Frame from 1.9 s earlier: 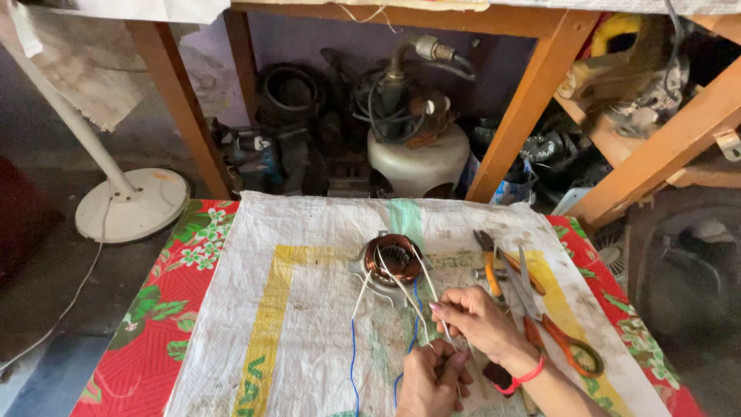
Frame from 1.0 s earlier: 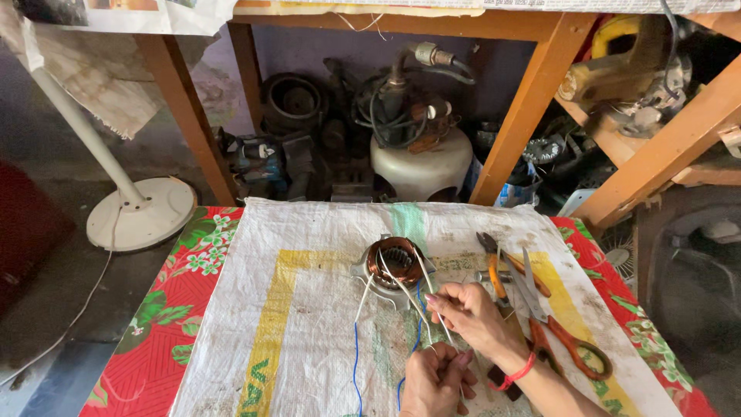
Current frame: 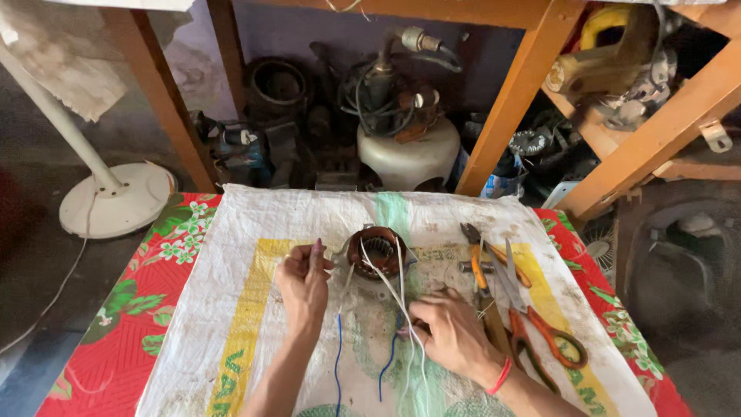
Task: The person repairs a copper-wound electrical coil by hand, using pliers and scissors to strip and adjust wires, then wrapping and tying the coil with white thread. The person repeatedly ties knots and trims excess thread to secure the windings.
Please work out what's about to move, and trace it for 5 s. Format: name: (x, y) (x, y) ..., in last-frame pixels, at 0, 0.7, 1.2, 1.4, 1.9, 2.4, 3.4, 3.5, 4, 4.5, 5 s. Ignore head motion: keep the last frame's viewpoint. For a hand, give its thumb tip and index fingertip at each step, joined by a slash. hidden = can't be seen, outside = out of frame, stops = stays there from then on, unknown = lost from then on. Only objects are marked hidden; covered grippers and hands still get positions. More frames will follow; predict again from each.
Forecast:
blue lead wire: (394, 342) (427, 344) (441, 332) (449, 296) (452, 310) (456, 289) (433, 303) stops
left hand: (320, 237)/(327, 245) (321, 241)/(327, 251) (429, 300)/(418, 303) (502, 405)/(492, 389) (460, 390)/(459, 387) (455, 329)/(460, 316) (378, 255)/(381, 259) (379, 255)/(382, 260) (381, 256)/(384, 257) (387, 259)/(387, 258) (382, 256)/(383, 256)
right hand: (403, 330)/(417, 323) (440, 366)/(440, 354) (449, 374)/(458, 357) (456, 309)/(467, 301) (464, 324)/(462, 323) (468, 291)/(467, 296) (441, 310)/(453, 321) (440, 309)/(450, 320) stops

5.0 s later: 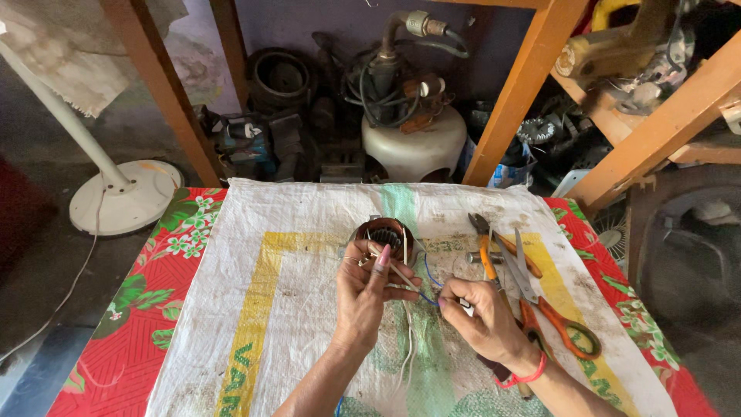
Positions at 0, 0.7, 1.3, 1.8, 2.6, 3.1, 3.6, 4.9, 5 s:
white insulating sleeve: (397, 272) (397, 272) (398, 272) (399, 274) (385, 270) (396, 283) (381, 274) (397, 287) (403, 289)
blue lead wire: (437, 298) (438, 296) (436, 297) (430, 289) (431, 292) (441, 284) (431, 292) (422, 281) (420, 279)
left hand: (384, 251)/(386, 251) (386, 251)/(386, 253) (386, 251)/(387, 254) (412, 271)/(401, 268) (406, 268)/(390, 272) (425, 284)/(403, 291) (407, 271)/(386, 276) (425, 287)/(404, 294) (431, 293)/(413, 299)
right hand: (442, 302)/(452, 311) (445, 298)/(459, 310) (442, 299)/(452, 310) (431, 304)/(436, 304) (438, 301)/(444, 292) (436, 308)/(441, 306) (440, 306)/(438, 300) (443, 313)/(431, 301) (437, 316)/(431, 300)

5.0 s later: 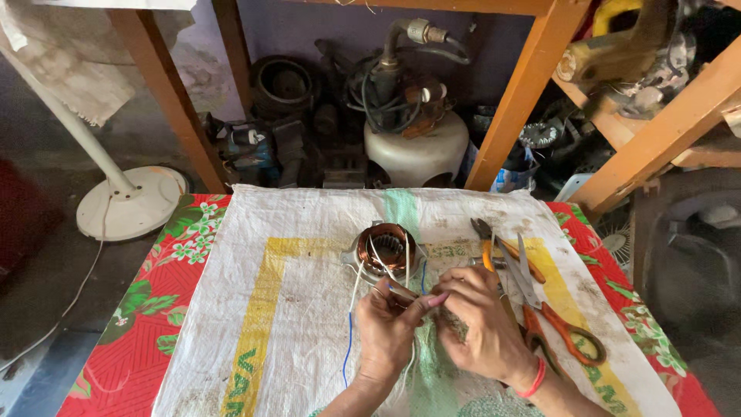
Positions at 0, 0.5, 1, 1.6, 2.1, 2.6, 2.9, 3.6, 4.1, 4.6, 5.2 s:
white insulating sleeve: (406, 293) (441, 326) (480, 361) (472, 364) (453, 324) (431, 300) (440, 297) (442, 297) (435, 280) stops
blue lead wire: (424, 284) (438, 309) (448, 307) (445, 311) (454, 328) (457, 350) (463, 365) (455, 336) (454, 329) stops
left hand: (435, 297)/(417, 304) (456, 349)/(445, 343) (465, 348)/(462, 352) (463, 319)/(458, 348) (450, 294)/(453, 311) (461, 303)/(450, 306) (472, 355)/(458, 330) (469, 344)/(458, 367) (475, 350)/(464, 369) (475, 350)/(464, 370) (476, 349)/(469, 367)
right hand: (441, 321)/(435, 305) (446, 367)/(448, 350) (492, 397)/(519, 399) (503, 413)/(512, 412) unknown

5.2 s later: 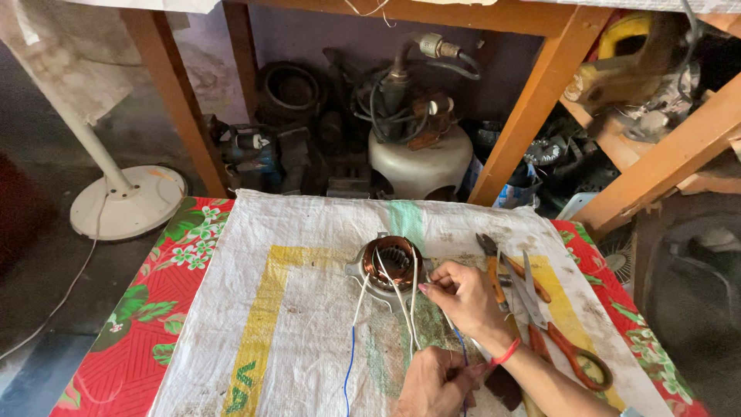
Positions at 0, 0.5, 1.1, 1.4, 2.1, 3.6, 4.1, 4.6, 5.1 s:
blue lead wire: (461, 343) (462, 341) (462, 341) (461, 342) (464, 345) (452, 362) stops
left hand: (480, 367)/(472, 385) (481, 365)/(473, 383) (478, 369)/(472, 386) (481, 370)/(470, 388) (482, 368)/(471, 386) (368, 261)/(354, 274) (362, 292)/(353, 274) (365, 292)/(356, 288) (360, 301)/(361, 305)
right hand: (421, 287)/(429, 285) (427, 282)/(437, 281) (432, 282)/(437, 289) (432, 288)/(440, 293) (431, 282)/(438, 288) (461, 253)/(459, 270) (408, 316)/(411, 316) (347, 344)/(370, 347) (355, 340)/(370, 352)

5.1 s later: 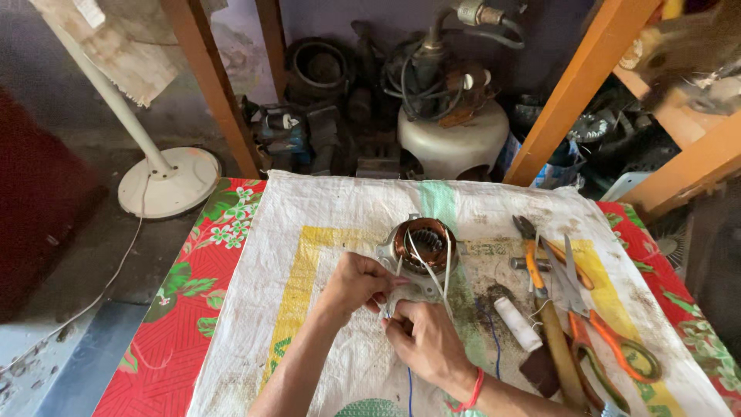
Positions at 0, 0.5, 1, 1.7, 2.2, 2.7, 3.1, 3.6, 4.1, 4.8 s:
left hand: (391, 282)/(392, 287) (394, 283)/(393, 288) (399, 292)/(400, 287) (398, 296)/(398, 291) (397, 290)/(394, 289) (400, 289)/(397, 289) (394, 252)/(397, 259) (392, 252)/(392, 262) (390, 253)/(393, 255) (393, 249)/(391, 250)
right hand: (386, 322)/(402, 335) (388, 322)/(399, 331) (393, 322)/(407, 334) (397, 320)/(409, 333) (397, 322)/(415, 337) (398, 321)/(409, 332) (396, 319)/(410, 333) (392, 292)/(397, 309) stops

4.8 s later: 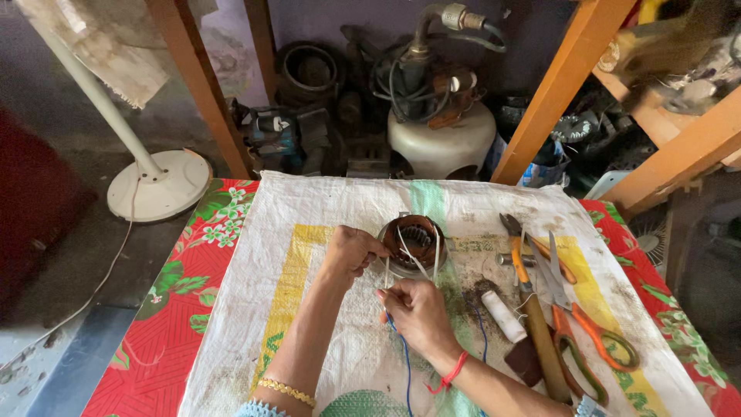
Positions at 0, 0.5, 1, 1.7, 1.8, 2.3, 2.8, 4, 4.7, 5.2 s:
copper-wound stator coil: (412, 243) (412, 243) (412, 243) (412, 243) (412, 243) (412, 243) (412, 243) (419, 260) (416, 248) (411, 254)
blue lead wire with white sleeve: (387, 313) (387, 315) (385, 314) (390, 317) (390, 317) (392, 319) (379, 320) (386, 341) stops
left hand: (382, 250)/(381, 251) (382, 251)/(383, 252) (390, 256)/(380, 261) (387, 255)/(382, 258) (386, 254)/(383, 259) (375, 260)/(380, 259) (378, 300)/(381, 297) (376, 247)/(378, 261) (373, 245)/(381, 250) (373, 246)/(377, 253)
right hand: (379, 294)/(383, 310) (381, 296)/(383, 309) (384, 287)/(382, 296) (383, 295)/(382, 302) (384, 295)/(381, 302) (397, 326)/(398, 304) (482, 256)/(477, 250) (483, 244)/(465, 243) (478, 229)/(456, 227) (467, 250)/(465, 254)

